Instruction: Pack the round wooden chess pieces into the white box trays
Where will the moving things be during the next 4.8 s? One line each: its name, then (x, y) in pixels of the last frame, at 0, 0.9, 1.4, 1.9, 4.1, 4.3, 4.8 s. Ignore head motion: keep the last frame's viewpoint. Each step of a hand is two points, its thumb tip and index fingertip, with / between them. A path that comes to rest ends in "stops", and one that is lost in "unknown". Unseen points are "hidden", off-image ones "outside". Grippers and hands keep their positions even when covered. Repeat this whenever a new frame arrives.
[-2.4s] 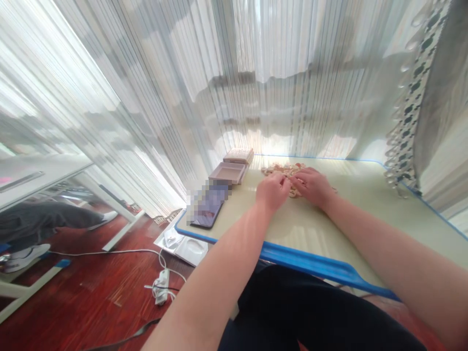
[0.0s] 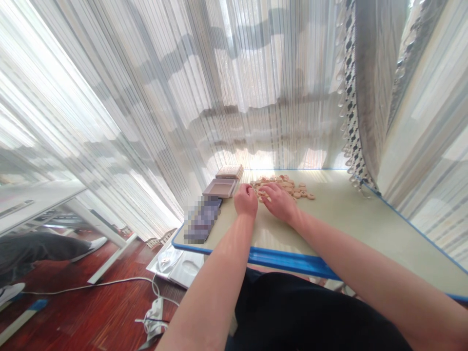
white box tray: (221, 187) (221, 187) (219, 187) (217, 187) (273, 183) (276, 181) (281, 205)
left hand: (248, 189)/(252, 188) (242, 193)/(240, 181) (246, 196)/(236, 187) (248, 196)/(237, 192) (261, 196)/(268, 188) (255, 187)/(254, 175) (260, 191)/(263, 192)
right hand: (263, 196)/(259, 191) (259, 200)/(256, 191) (259, 202)/(254, 191) (259, 202)/(256, 194) (284, 181)/(282, 169) (285, 178)/(287, 167) (280, 189)/(279, 189)

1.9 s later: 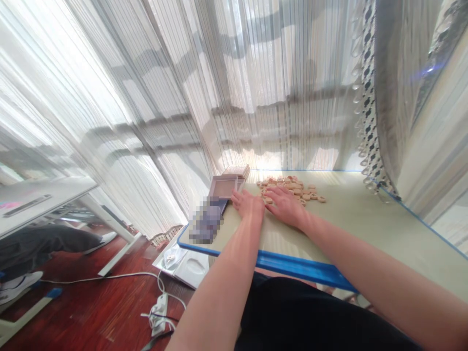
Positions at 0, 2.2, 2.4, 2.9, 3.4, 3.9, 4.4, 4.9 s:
white box tray: (224, 187) (283, 185) (285, 182) (291, 208) (299, 224) (290, 223) stops
pile of round wooden chess pieces: (290, 190) (290, 190) (290, 190) (290, 190) (290, 190) (282, 184) stops
left hand: (255, 197)/(243, 192) (269, 198)/(277, 190) (264, 188)/(262, 176) (268, 192)/(272, 193) (272, 197)/(273, 202) (270, 177)/(270, 180) (277, 189)/(278, 192) (276, 194)/(284, 194)
right hand: (267, 204)/(264, 195) (294, 183)/(292, 170) (296, 179)/(297, 168) (290, 191)/(288, 190) (296, 206)/(300, 208) (291, 195)/(293, 199) (288, 189)/(290, 191) (294, 194)/(289, 196)

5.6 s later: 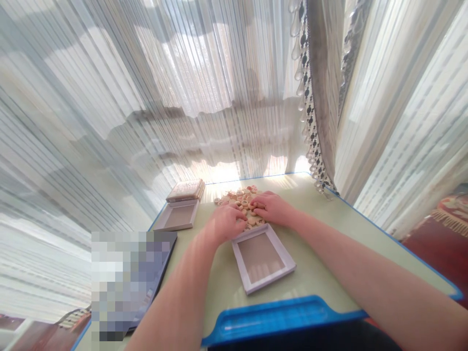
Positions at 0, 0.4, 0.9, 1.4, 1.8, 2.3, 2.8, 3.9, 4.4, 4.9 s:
white box tray: (262, 257) (262, 257) (262, 257) (262, 257) (262, 257) (259, 264) (257, 268) stops
left hand: (241, 221)/(249, 223) (239, 215)/(243, 212) (229, 216)/(237, 218) (231, 212)/(236, 211) (241, 214)/(244, 213) (242, 236)/(247, 236) (237, 212)/(238, 215) (251, 222)/(250, 224) (248, 216)/(249, 211) (239, 211)/(243, 211)
right hand: (256, 211)/(251, 207) (252, 216)/(248, 212) (257, 216)/(251, 211) (265, 209)/(260, 204) (261, 219)/(256, 215) (260, 213)/(258, 208) (254, 209)/(254, 212) (266, 204)/(261, 206) (269, 207)/(267, 206) (270, 209)/(270, 207)

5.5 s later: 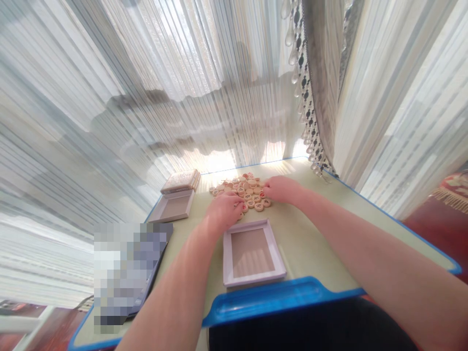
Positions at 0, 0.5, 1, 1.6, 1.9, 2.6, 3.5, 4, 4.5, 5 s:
left hand: (242, 203)/(245, 205) (243, 206)/(247, 207) (242, 205)/(247, 203) (240, 203)/(246, 202) (239, 203)/(247, 202) (233, 208)/(246, 206) (237, 203)/(238, 203) (232, 199)/(234, 199) (232, 200)/(238, 200) (226, 200)/(230, 200)
right hand: (265, 190)/(267, 195) (257, 190)/(255, 191) (261, 193)/(262, 194) (262, 195)/(261, 195) (258, 190)/(263, 198) (261, 192)/(261, 195) (260, 188)/(261, 193) (260, 188)/(261, 193) (252, 195)/(253, 197) (257, 193)/(255, 192)

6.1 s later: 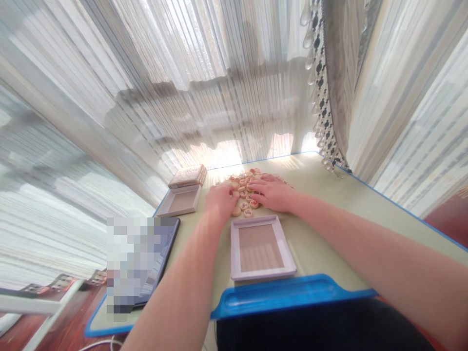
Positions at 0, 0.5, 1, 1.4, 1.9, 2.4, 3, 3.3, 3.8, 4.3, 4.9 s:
right hand: (251, 196)/(246, 190) (251, 194)/(248, 189) (250, 198)/(246, 194) (251, 199)/(249, 194) (251, 199)/(251, 194) (252, 195)/(259, 192) (263, 179)/(265, 186) (264, 179)/(266, 183) (280, 174)/(275, 177) (270, 179)/(269, 178) (276, 181)/(269, 180)

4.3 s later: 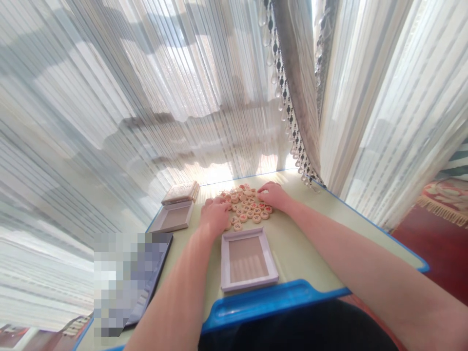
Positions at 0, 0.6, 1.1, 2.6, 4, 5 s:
left hand: (226, 209)/(232, 208) (227, 208)/(229, 209) (227, 206)/(229, 208) (214, 217)/(219, 210) (213, 221)/(214, 223) (217, 230)/(217, 225)
right hand: (259, 195)/(258, 194) (264, 196)/(258, 196) (261, 194)/(258, 197) (271, 207)/(268, 202) (264, 199)/(269, 206) (229, 225)/(228, 221)

